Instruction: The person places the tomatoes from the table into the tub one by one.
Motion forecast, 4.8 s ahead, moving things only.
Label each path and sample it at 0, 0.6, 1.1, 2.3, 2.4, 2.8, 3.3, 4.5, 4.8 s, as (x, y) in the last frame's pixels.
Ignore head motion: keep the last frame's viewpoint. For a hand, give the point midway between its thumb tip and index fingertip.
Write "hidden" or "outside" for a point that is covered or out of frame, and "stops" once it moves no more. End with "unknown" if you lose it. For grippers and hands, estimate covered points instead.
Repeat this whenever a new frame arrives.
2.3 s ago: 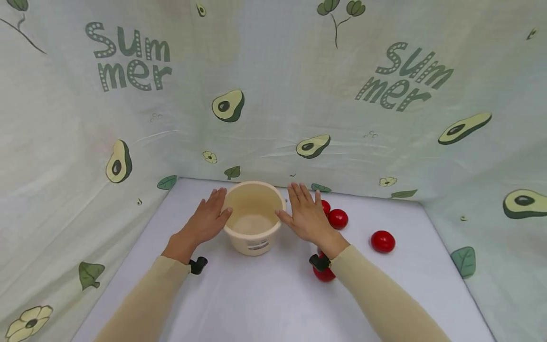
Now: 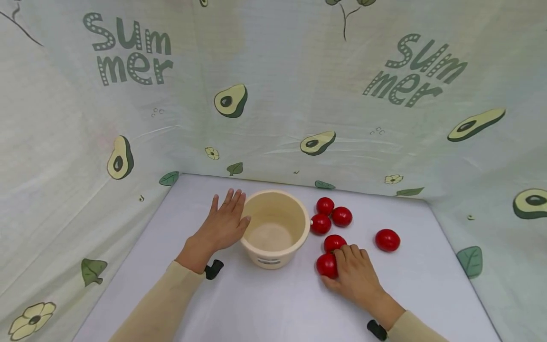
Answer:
red tomato: (327, 265) (326, 250) (289, 203) (266, 222) (265, 221) (276, 240) stops
red tomato: (334, 243) (334, 243) (334, 243) (334, 243) (334, 243) (334, 243) (334, 243) (332, 261) (340, 245)
right hand: (332, 269) (334, 253) (297, 207) (270, 226) (270, 225) (272, 221) (321, 218) (337, 266) (346, 250)

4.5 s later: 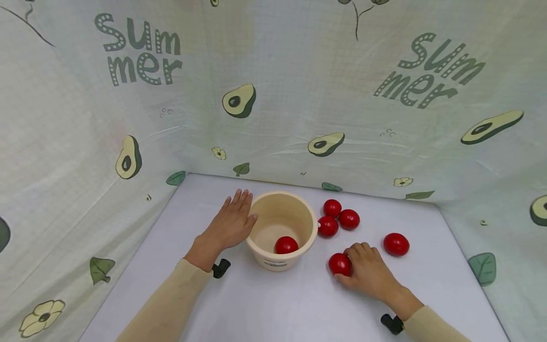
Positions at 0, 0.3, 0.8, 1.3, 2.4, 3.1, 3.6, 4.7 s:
red tomato: (339, 264) (348, 248) (349, 231) (321, 195) (284, 221) (285, 228) stops
red tomato: (332, 208) (332, 208) (332, 208) (332, 208) (332, 208) (332, 208) (332, 208) (333, 196)
right hand: (344, 269) (354, 254) (356, 235) (325, 200) (286, 218) (329, 198) (333, 228) (339, 198)

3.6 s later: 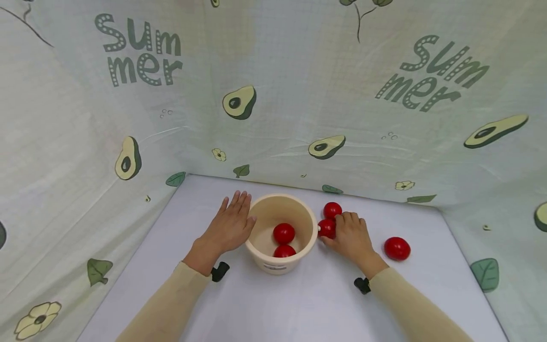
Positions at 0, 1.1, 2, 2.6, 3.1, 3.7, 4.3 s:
red tomato: (332, 210) (333, 200) (284, 227) (263, 243) stops
red tomato: (327, 229) (327, 229) (327, 229) (327, 229) (327, 229) (358, 238) (348, 210)
right hand: (333, 233) (339, 203) (289, 224) (301, 214) (362, 228) (367, 244) (357, 215)

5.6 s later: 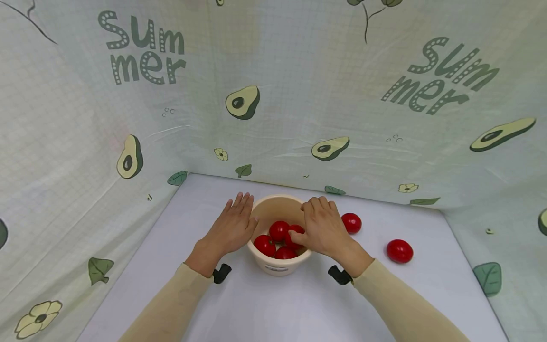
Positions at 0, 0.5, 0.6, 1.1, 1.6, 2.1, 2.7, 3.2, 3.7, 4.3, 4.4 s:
red tomato: (351, 223) (351, 223) (351, 223) (349, 223) (350, 224) (349, 219) (331, 197) (291, 220) (280, 235) (279, 245) (279, 245)
right hand: (300, 223) (313, 211) (324, 206) (356, 221) (358, 228) (358, 224) (338, 201) (296, 225) (291, 228) (312, 219) (319, 218)

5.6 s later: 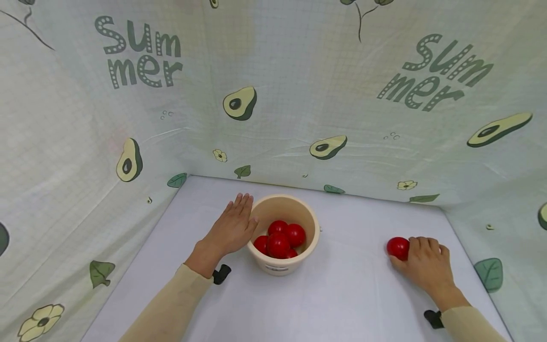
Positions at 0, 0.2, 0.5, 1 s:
red tomato: (398, 248) (397, 248) (387, 238) (356, 217)
right hand: (409, 255) (408, 254) (397, 245) (365, 222)

